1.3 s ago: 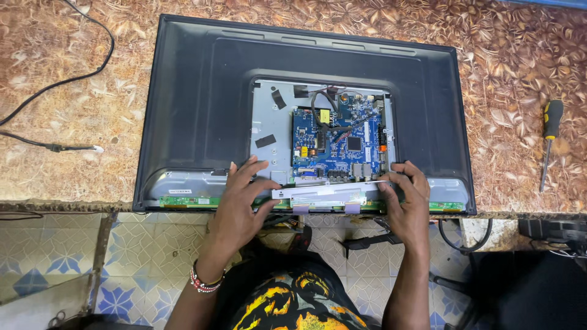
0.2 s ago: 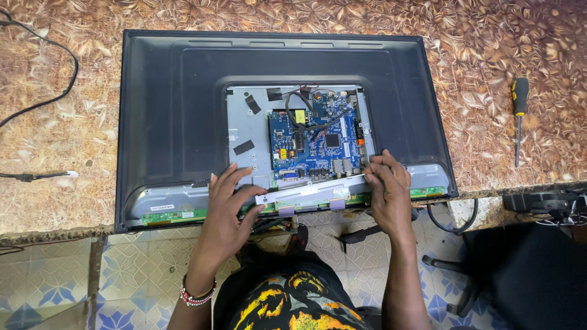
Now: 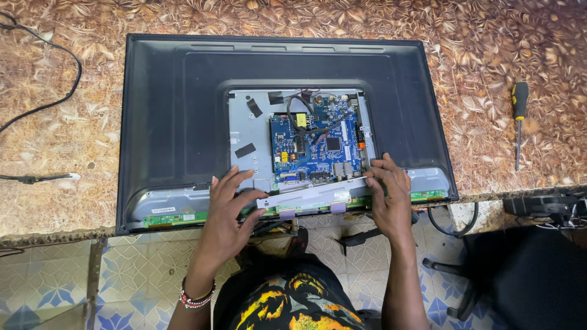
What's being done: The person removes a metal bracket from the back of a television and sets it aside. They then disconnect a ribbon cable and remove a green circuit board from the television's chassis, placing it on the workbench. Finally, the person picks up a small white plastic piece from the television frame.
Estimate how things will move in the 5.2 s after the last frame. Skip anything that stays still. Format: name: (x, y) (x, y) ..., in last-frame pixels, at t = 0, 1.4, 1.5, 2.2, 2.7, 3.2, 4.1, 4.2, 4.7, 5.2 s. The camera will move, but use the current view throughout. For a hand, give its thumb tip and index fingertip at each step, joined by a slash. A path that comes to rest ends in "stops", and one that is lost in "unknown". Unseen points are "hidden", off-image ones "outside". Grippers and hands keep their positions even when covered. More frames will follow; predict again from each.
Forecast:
perforated metal bracket: (313, 192) (281, 179) (260, 164) (9, 261) outside outside (5, 183) stops
left hand: (264, 207)/(267, 195) (227, 197)/(230, 188) (189, 197)/(194, 191) outside outside (19, 260)/(15, 262) (272, 235)/(272, 237) (283, 229)/(279, 220) (290, 200)/(289, 192) (290, 193)/(289, 191)
right hand: (371, 178)/(366, 175) (357, 193)/(367, 171) (370, 189)/(374, 178) (370, 181)/(372, 172) (372, 178)/(373, 173) (372, 182)/(372, 176) (368, 184)/(370, 179) stops

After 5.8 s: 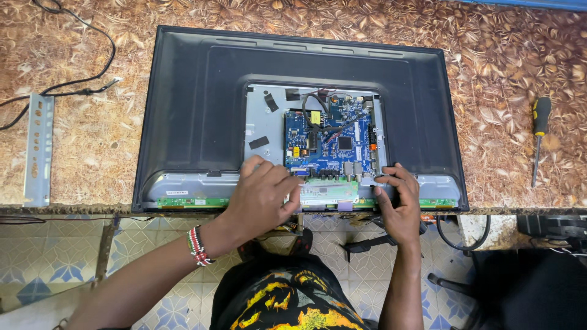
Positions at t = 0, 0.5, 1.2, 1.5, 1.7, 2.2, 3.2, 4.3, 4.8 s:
folded white paper: (307, 190) (238, 121) (242, 124) stops
left hand: (298, 186)/(295, 186) (227, 139)/(227, 131) (288, 205)/(293, 203) (289, 202)/(294, 202) (286, 202)/(286, 200) (287, 205)/(289, 206) (289, 206)/(290, 209) (287, 211)/(287, 207) (284, 206)/(287, 206)
right hand: (377, 186)/(377, 180) (376, 186)/(376, 180) (392, 194)/(388, 188) (372, 199)/(368, 195) (368, 198)/(369, 192) (361, 200)/(364, 194) (362, 207)/(361, 195) (365, 210)/(365, 202) (369, 207)/(366, 202)

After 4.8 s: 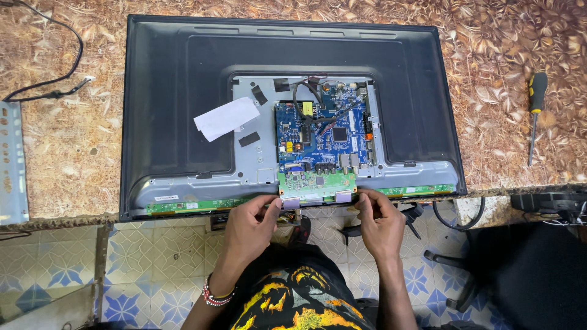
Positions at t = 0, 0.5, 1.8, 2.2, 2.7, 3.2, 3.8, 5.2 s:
left hand: (277, 203)/(281, 202) (282, 206)/(281, 201) (293, 207)/(281, 171) (286, 201)/(275, 191) (285, 202)/(278, 197) (290, 210)/(280, 197) (291, 219)/(279, 197) (289, 212)/(279, 198)
right hand: (365, 197)/(361, 192) (365, 197)/(360, 193) (364, 191)/(366, 183) (359, 189)/(361, 182) (358, 194)/(359, 187) (360, 194)/(358, 184) (356, 196)/(354, 183) (346, 205)/(358, 189)

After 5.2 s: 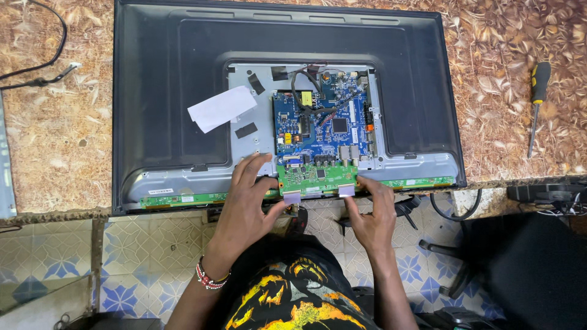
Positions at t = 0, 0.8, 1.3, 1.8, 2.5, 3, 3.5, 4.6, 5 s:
left hand: (287, 203)/(277, 188) (288, 206)/(277, 189) (336, 193)/(348, 156) (336, 183)/(354, 154) (337, 182)/(353, 152) stops
right hand: (345, 195)/(358, 179) (349, 189)/(356, 176) (348, 190)/(355, 171) (349, 193)/(353, 191) (347, 188)/(356, 183) (347, 189)/(356, 186) (346, 190)/(354, 184) (346, 188)/(353, 183) (345, 190)/(351, 188)

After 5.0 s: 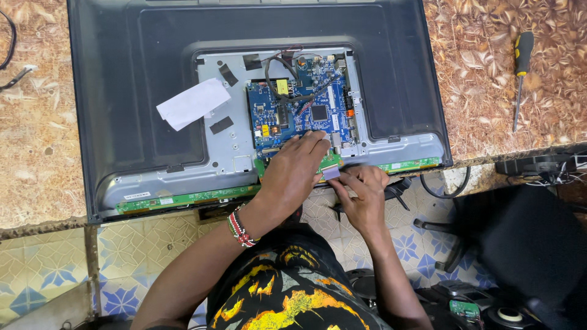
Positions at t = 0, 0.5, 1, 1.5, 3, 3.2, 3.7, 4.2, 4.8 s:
left hand: (319, 176)/(330, 144) (319, 174)/(329, 143) (318, 173)/(328, 143) (322, 192)/(318, 190) (321, 177)/(315, 181) (321, 177)/(317, 183) (322, 176)/(313, 176) (318, 177)/(312, 178) (322, 177)/(315, 183)

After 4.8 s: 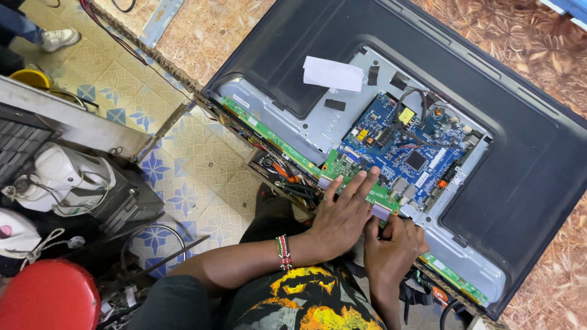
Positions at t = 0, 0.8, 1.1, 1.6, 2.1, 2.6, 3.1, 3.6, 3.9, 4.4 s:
left hand: (374, 209)/(363, 208) (373, 208)/(364, 204) (375, 208)/(364, 203) (374, 208)/(363, 203) (345, 214)/(344, 210) (322, 189)/(319, 169) (322, 188)/(321, 171) (320, 187)/(321, 178) (318, 175)/(319, 173) (315, 185)/(325, 162)
right hand: (377, 218)/(380, 231) (374, 220)/(382, 227) (374, 220)/(380, 224) (372, 221)/(380, 225) (372, 224)/(382, 228) (341, 212)/(359, 201) (336, 193)/(344, 179) (355, 193)/(346, 184) (349, 193)/(348, 189) (355, 189)/(357, 187)

